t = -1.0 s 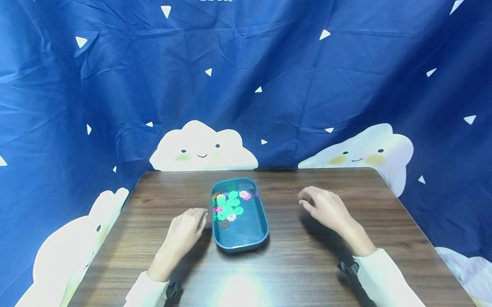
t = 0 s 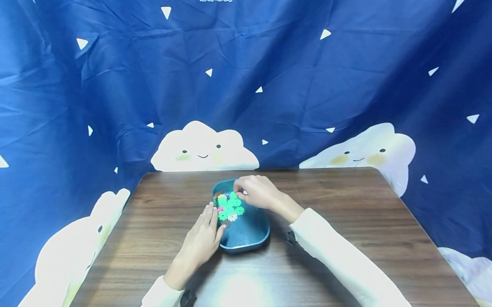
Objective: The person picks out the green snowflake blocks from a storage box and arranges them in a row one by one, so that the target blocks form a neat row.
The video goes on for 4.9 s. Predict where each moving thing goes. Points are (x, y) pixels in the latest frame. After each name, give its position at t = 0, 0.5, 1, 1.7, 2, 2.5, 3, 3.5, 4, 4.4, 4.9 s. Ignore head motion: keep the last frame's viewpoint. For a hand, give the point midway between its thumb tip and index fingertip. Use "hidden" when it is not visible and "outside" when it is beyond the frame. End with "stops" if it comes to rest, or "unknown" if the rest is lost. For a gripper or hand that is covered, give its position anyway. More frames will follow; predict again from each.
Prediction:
green snowflake block: (222, 200) (222, 200) (222, 200) (221, 202) (221, 202) (222, 201) (223, 197) (234, 189) (255, 182) (273, 182) (289, 188)
right hand: (243, 194) (228, 196) (226, 197) (226, 200) (227, 201) (227, 200) (229, 196) (238, 190) (260, 182) (278, 183) (294, 189)

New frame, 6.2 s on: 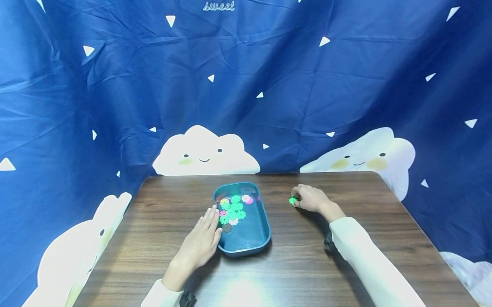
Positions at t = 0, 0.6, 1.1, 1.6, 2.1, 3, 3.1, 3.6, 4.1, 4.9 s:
right hand: (298, 200) (287, 193) (260, 192) (235, 198) (231, 200) (230, 203) (229, 204) (226, 203) (227, 202) (231, 198)

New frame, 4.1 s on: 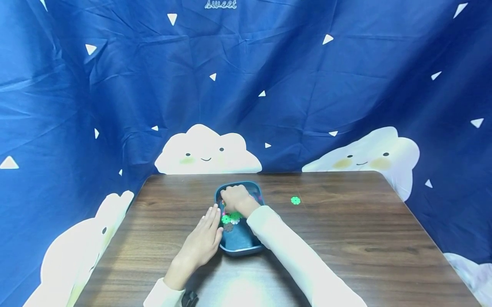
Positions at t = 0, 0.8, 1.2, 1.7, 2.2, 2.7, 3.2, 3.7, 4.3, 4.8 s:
green snowflake block: (224, 205) (228, 196) (237, 192) (260, 186) (284, 184) (303, 190) (308, 197) stops
right hand: (229, 201) (232, 197) (241, 193) (264, 187) (289, 185) (308, 190) (313, 198) (313, 199) (298, 196) (262, 195)

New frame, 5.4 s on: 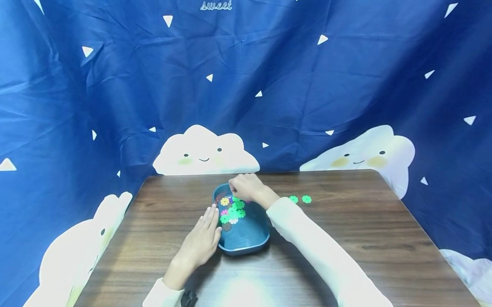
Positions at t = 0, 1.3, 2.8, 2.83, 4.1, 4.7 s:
green snowflake block: (236, 199) (236, 200) (249, 185) (250, 185) (306, 181) (319, 192)
right hand: (240, 191) (241, 198) (253, 186) (254, 186) (310, 182) (323, 192)

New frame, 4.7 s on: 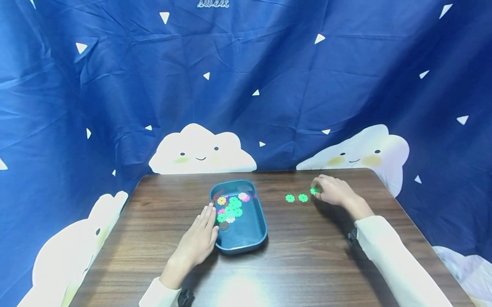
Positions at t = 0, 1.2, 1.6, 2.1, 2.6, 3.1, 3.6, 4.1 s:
right hand: (319, 191) (313, 194) (287, 189) (250, 192) (238, 196) stops

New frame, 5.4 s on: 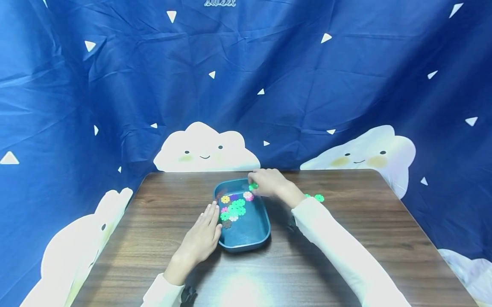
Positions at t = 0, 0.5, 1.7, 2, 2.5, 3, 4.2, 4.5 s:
green snowflake block: (254, 186) (279, 185) (323, 191) (329, 193) (332, 196) stops
right hand: (257, 188) (283, 186) (327, 192) (333, 193) (336, 197) (335, 198) (270, 193) (251, 195)

